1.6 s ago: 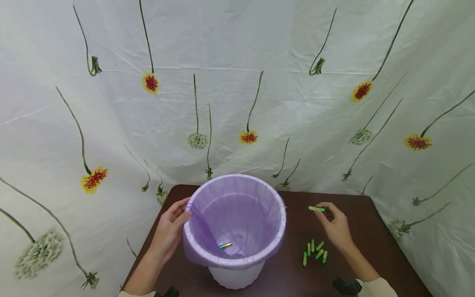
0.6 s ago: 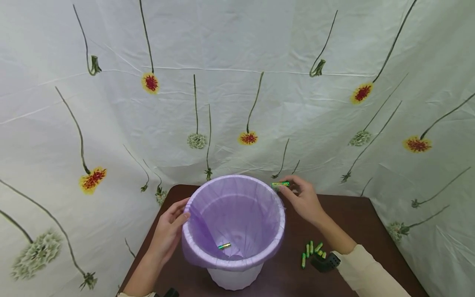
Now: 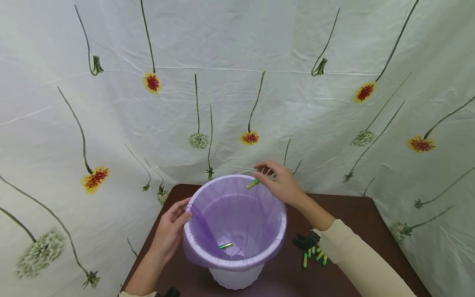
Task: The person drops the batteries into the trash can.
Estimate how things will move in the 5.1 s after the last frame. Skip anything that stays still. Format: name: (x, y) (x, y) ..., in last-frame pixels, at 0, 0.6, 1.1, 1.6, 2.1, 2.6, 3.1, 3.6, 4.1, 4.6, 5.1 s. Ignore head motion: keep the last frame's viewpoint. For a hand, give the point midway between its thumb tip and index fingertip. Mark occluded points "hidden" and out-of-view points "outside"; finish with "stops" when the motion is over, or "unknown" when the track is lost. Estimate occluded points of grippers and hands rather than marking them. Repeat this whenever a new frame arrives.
green and gold battery: (252, 184) (232, 249) stops
green and gold battery: (324, 260) (324, 260) (324, 260) (324, 260) (324, 260) (324, 260) (324, 260) (324, 260) (325, 257) (331, 258) (334, 253)
right hand: (245, 172) (256, 175) (272, 182) (290, 188) (303, 197) (312, 209) (318, 224) (317, 244) (317, 257) (322, 258) (324, 253)

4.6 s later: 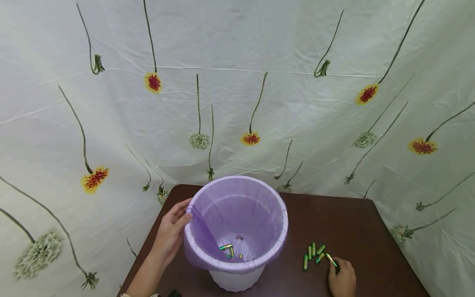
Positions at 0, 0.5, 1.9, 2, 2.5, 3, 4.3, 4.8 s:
green and gold battery: (332, 261) (335, 256) (323, 220) (321, 215) (308, 199) (297, 191) (241, 240) (241, 240)
right hand: (322, 260) (325, 255) (312, 219) (310, 215) (297, 198) (286, 191) (249, 182) (263, 184)

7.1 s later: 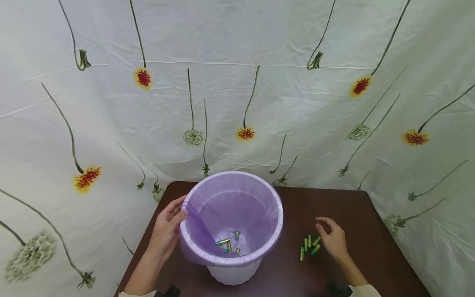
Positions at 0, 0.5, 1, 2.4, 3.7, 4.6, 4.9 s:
green and gold battery: (315, 249) (315, 249) (315, 249) (322, 242) (311, 201) (274, 175) (258, 174)
right hand: (307, 221) (307, 243) (308, 248) (312, 242) (300, 201) (263, 176) (247, 176)

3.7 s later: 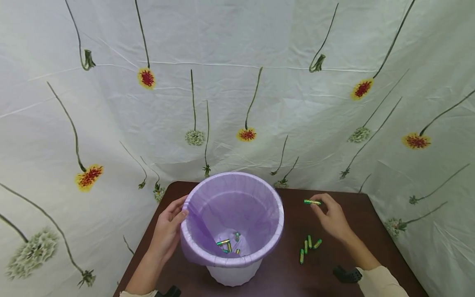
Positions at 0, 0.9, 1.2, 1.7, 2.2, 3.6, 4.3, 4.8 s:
green and gold battery: (312, 202) (276, 176) (260, 175) (243, 242) stops
right hand: (301, 202) (264, 177) (248, 176) (241, 175) (251, 175) (297, 186) (307, 201) (309, 213)

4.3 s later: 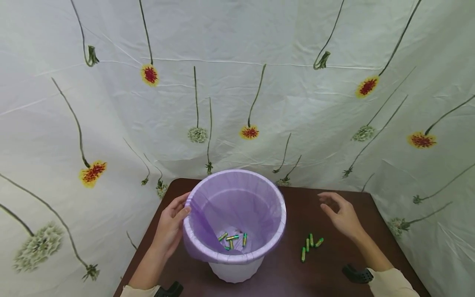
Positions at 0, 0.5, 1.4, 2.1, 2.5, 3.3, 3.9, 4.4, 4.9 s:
green and gold battery: (320, 243) (320, 243) (320, 243) (320, 243) (324, 244) (326, 231) (327, 221) (323, 213) (321, 204)
right hand: (310, 200) (311, 211) (311, 238) (310, 242) (313, 244) (315, 230) (316, 220) (313, 212) (310, 203)

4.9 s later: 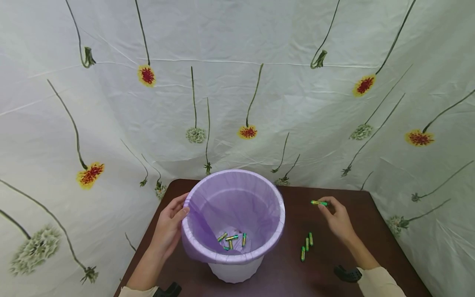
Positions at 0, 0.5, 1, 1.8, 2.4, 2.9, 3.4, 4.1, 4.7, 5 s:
green and gold battery: (319, 203) (315, 193) (304, 183) (268, 169) (241, 179) (237, 232) stops
right hand: (308, 203) (303, 193) (293, 182) (257, 170) (234, 161) (242, 162) (259, 166) (282, 174) (295, 182) (299, 190)

